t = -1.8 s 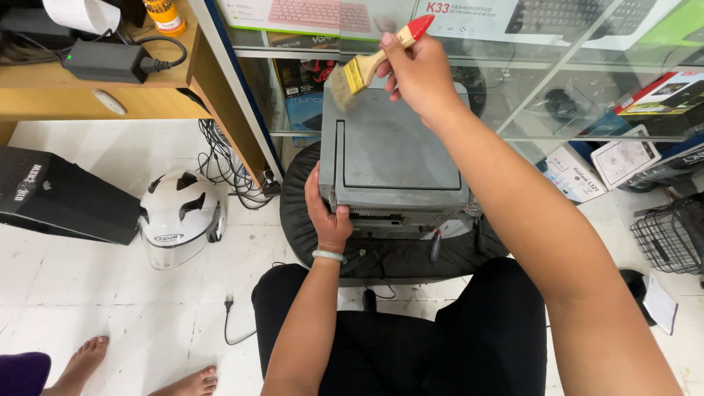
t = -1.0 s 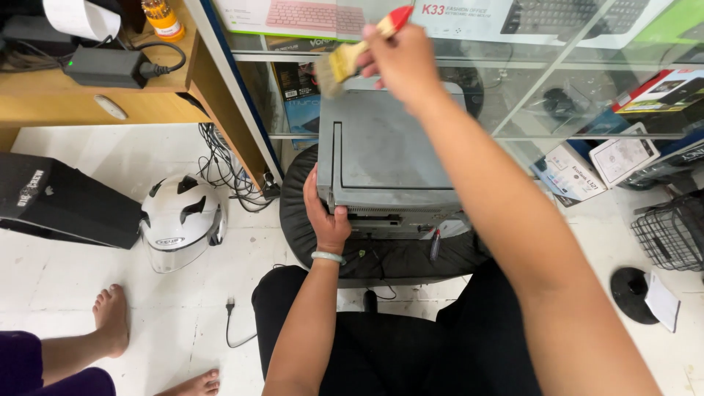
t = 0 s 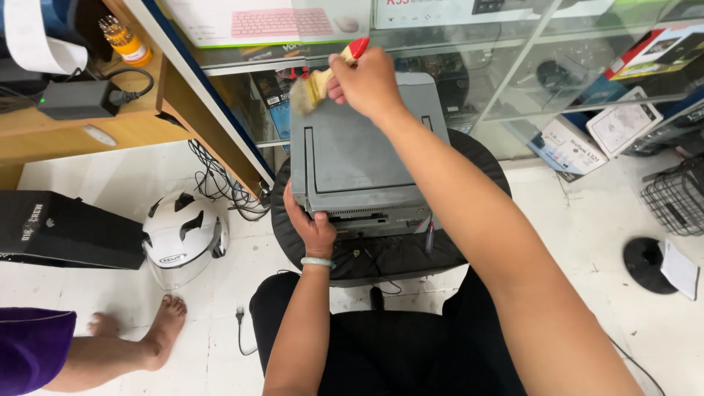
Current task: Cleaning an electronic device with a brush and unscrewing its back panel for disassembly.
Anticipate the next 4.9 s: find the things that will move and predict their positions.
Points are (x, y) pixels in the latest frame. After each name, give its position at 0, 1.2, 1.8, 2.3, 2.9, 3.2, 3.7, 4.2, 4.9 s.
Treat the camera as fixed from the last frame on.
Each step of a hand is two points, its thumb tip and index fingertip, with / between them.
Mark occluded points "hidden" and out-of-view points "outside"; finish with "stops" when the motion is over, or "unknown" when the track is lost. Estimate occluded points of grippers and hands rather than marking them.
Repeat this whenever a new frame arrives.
paintbrush with red-tipped wooden handle: (327, 77) (470, 79) (328, 134) (428, 77) (528, 116) (409, 158) (549, 125) (466, 89) (447, 20)
right hand: (332, 58)/(330, 81) (479, 56)/(483, 63) (333, 112)/(335, 130) (431, 74)/(434, 86) (527, 109)/(534, 141) (425, 140)/(416, 146) (558, 103)/(567, 138) (459, 71)/(463, 81) (456, 11)/(452, 17)

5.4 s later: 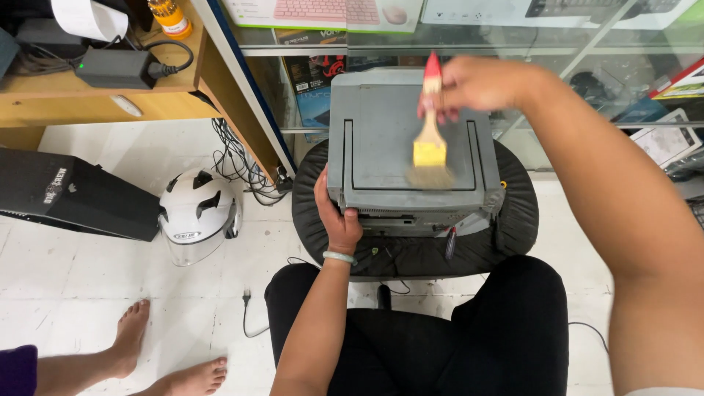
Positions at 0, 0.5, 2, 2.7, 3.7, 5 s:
paintbrush with red-tipped wooden handle: (430, 124) (447, 103) (370, 58) (375, 30) (390, 118) (367, 49)
left hand: (351, 212)/(325, 175) (405, 200)/(378, 145) (401, 192)/(342, 150) (391, 194)/(315, 172) (392, 194)/(319, 162) (391, 195)/(320, 166)
right hand: (427, 103)/(423, 119) (449, 85)/(441, 100) (367, 42)/(368, 50) (376, 12)/(383, 25) (388, 97)/(379, 98) (374, 38)/(374, 58)

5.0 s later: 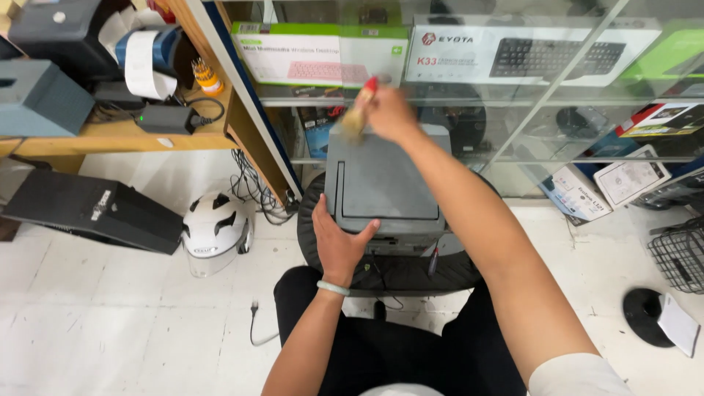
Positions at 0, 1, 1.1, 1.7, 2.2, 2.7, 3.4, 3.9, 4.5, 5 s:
paintbrush with red-tipped wooden handle: (360, 108) (498, 189) (472, 219) (438, 236) (446, 202) (469, 216) (454, 237) (460, 174) (459, 219) (342, 179)
left hand: (376, 220)/(321, 196) (370, 193)/(354, 169) (364, 151)/(346, 125) (330, 148)/(331, 130) (327, 167)/(332, 153) (327, 166)/(333, 154) (325, 167)/(330, 155) (327, 166)/(331, 154) (318, 167)/(327, 154) (293, 171)/(316, 157)
right hand: (365, 100)/(365, 115) (517, 209)/(520, 205) (468, 247)/(481, 241) (437, 247)/(439, 242) (439, 219)/(440, 214) (471, 223)/(474, 225) (457, 252)/(456, 252) (463, 177)/(467, 183) (469, 228)/(471, 234) (339, 187)/(344, 191)

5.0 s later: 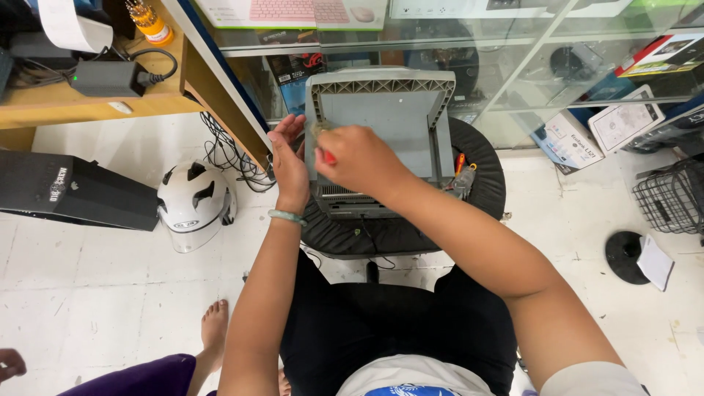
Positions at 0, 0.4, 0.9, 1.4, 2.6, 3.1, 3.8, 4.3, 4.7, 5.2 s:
paintbrush with red-tipped wooden handle: (323, 143) (321, 187) (506, 200) (462, 183) stops
screwdriver with dark and red handle: (431, 218) (431, 218) (431, 218) (431, 218) (448, 232) (411, 253) (368, 226) (367, 224) (386, 228) (483, 201)
left hand: (268, 135)/(293, 116) (278, 136)/(294, 119) (306, 119)/(293, 84) (323, 119)/(318, 87) (344, 198)/(343, 163) (346, 195)/(340, 162) (345, 193)/(337, 164) (344, 194)/(338, 163) (349, 199)/(337, 162) (310, 192)/(302, 148)
right hand: (321, 151)/(327, 155) (318, 212)/(315, 216) (491, 219)/(481, 237) (451, 165)/(457, 171) (445, 229)/(435, 236) (399, 261)/(394, 261) (362, 235)/(354, 246) (363, 233)/(354, 244) (380, 232)/(371, 230) (452, 199)/(459, 189)

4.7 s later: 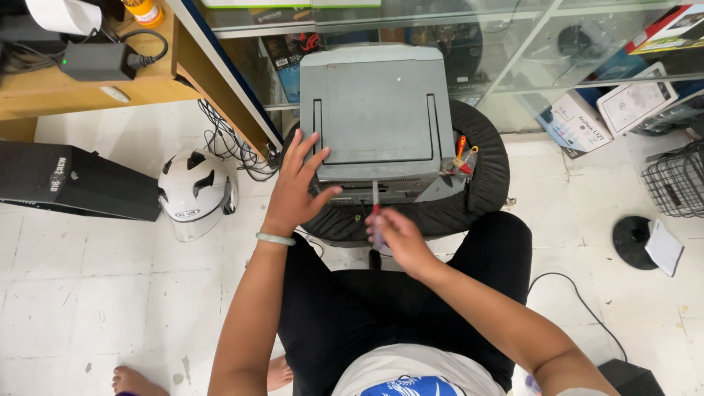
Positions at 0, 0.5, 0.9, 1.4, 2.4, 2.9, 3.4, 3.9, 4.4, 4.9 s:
gray boxy electronic device with folding handle: (375, 126) (372, 128) (377, 133) (385, 184) (397, 160) stops
screwdriver with dark and red handle: (376, 211) (474, 182) (462, 166) (473, 146) (469, 119) (407, 94) (405, 91) (398, 91) stops
left hand: (344, 186)/(331, 147) (303, 179)/(296, 134) (295, 151)/(300, 141) (316, 99)/(314, 128) (343, 126)/(325, 125) (355, 120)/(362, 89) (354, 123)/(370, 108) stops
right hand: (378, 220)/(369, 218) (453, 185)/(460, 174) (448, 171)/(449, 161) (458, 135)/(457, 152) (450, 120)/(460, 143) (411, 109)/(415, 96) (400, 82)/(404, 88) (389, 81)/(397, 89) (385, 82)/(394, 90) (388, 95)/(393, 90)

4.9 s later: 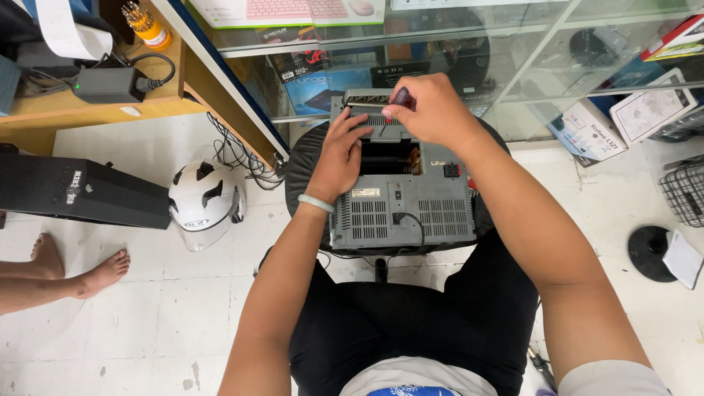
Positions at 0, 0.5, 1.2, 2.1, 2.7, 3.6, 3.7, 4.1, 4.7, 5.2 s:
screwdriver with dark and red handle: (394, 110) (400, 116) (404, 118) (387, 125) (385, 126) (386, 128) (386, 127) (389, 125) (361, 117) (375, 126)
left hand: (356, 139)/(373, 128) (356, 140)/(375, 132) (359, 143)/(382, 135) (356, 135)/(370, 120) (356, 140)/(371, 126) (356, 141)/(371, 127) (356, 140)/(369, 124) (349, 147)/(369, 122) (358, 143)/(370, 124) (385, 129)/(392, 133)
right hand: (389, 112)/(394, 108) (405, 109)/(406, 113) (411, 108)/(414, 116) (382, 115)/(413, 123) (386, 119)/(409, 124) (390, 117)/(414, 123) (394, 120)/(412, 129) (414, 116)/(413, 120) (381, 116)/(391, 124) (396, 112)/(393, 117)

